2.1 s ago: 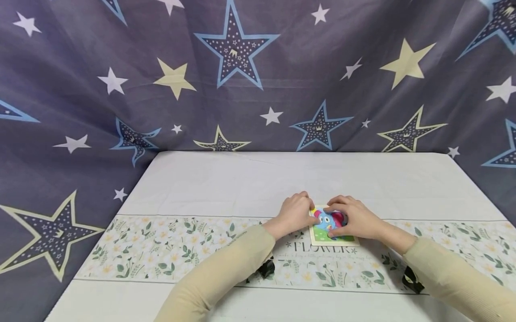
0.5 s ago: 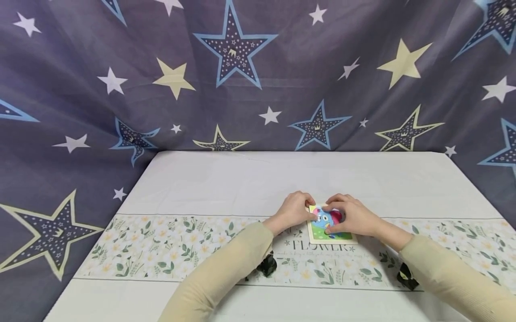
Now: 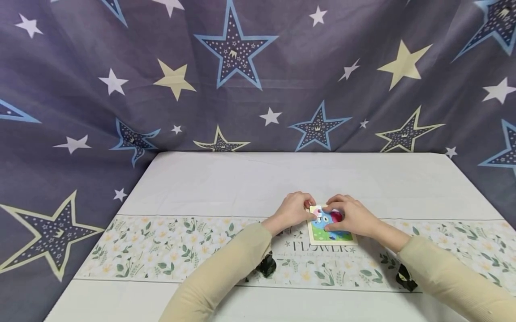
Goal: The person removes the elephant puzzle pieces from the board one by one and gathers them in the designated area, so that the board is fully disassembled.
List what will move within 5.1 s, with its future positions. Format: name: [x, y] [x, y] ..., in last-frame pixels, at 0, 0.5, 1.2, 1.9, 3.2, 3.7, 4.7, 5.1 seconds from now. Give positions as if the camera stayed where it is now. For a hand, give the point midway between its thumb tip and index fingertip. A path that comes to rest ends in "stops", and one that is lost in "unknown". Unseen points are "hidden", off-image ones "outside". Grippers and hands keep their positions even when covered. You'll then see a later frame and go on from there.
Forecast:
yellow and pink puzzle piece: [316, 211] [315, 211] [315, 211] [306, 208] [262, 195] [246, 194] [235, 199] [236, 200]
left hand: [311, 212] [310, 210] [308, 208] [299, 203] [255, 191] [239, 191] [229, 196] [229, 196]

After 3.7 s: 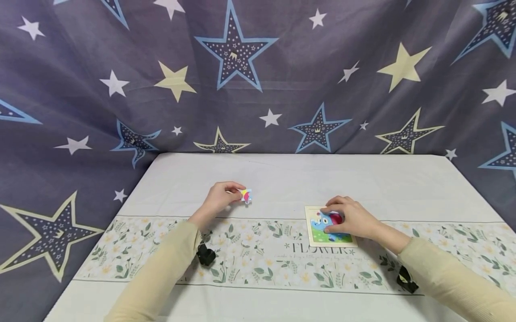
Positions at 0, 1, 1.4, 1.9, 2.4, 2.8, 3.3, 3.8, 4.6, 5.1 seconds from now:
yellow and pink puzzle piece: [246, 195] [235, 200] stops
left hand: [239, 192] [228, 197] [229, 198] [229, 198] [230, 198] [230, 196] [246, 195] [267, 201] [301, 215] [312, 221]

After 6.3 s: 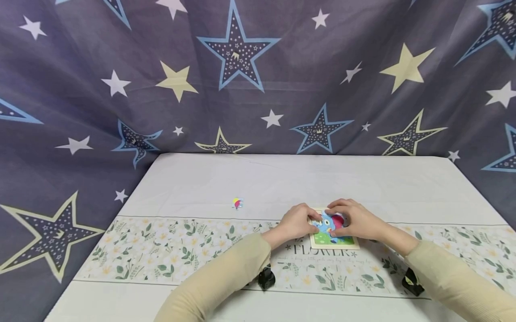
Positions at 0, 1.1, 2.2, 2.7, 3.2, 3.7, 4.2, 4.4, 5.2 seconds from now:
blue puzzle piece: [318, 224] [319, 223] [320, 223] [310, 219] [290, 217] [272, 216] [253, 216] [248, 217] [236, 220]
left hand: [315, 225] [314, 223] [313, 217] [303, 211] [284, 209] [265, 208] [248, 209] [243, 210] [231, 213]

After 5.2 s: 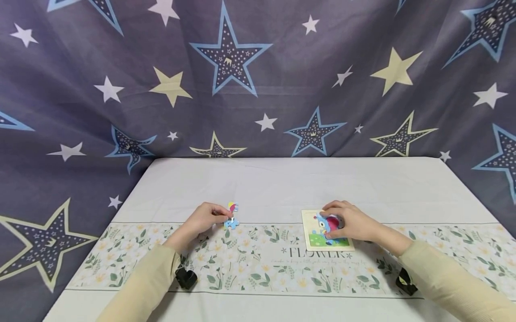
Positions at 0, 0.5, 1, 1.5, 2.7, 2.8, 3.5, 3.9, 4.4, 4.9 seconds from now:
left hand: [226, 216] [226, 217] [225, 217] [225, 216] [276, 214] [283, 216] [313, 235] stops

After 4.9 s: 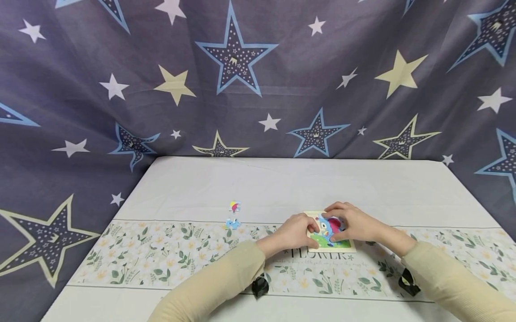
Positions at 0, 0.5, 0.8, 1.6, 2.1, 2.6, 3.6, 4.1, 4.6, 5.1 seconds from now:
green puzzle piece: [320, 240] [321, 240] [320, 240] [320, 238] [320, 238] [319, 238] [305, 235] [285, 232] [270, 230] [255, 230]
left hand: [313, 239] [313, 239] [313, 239] [313, 238] [313, 235] [312, 232] [300, 227] [281, 224] [264, 220] [249, 221]

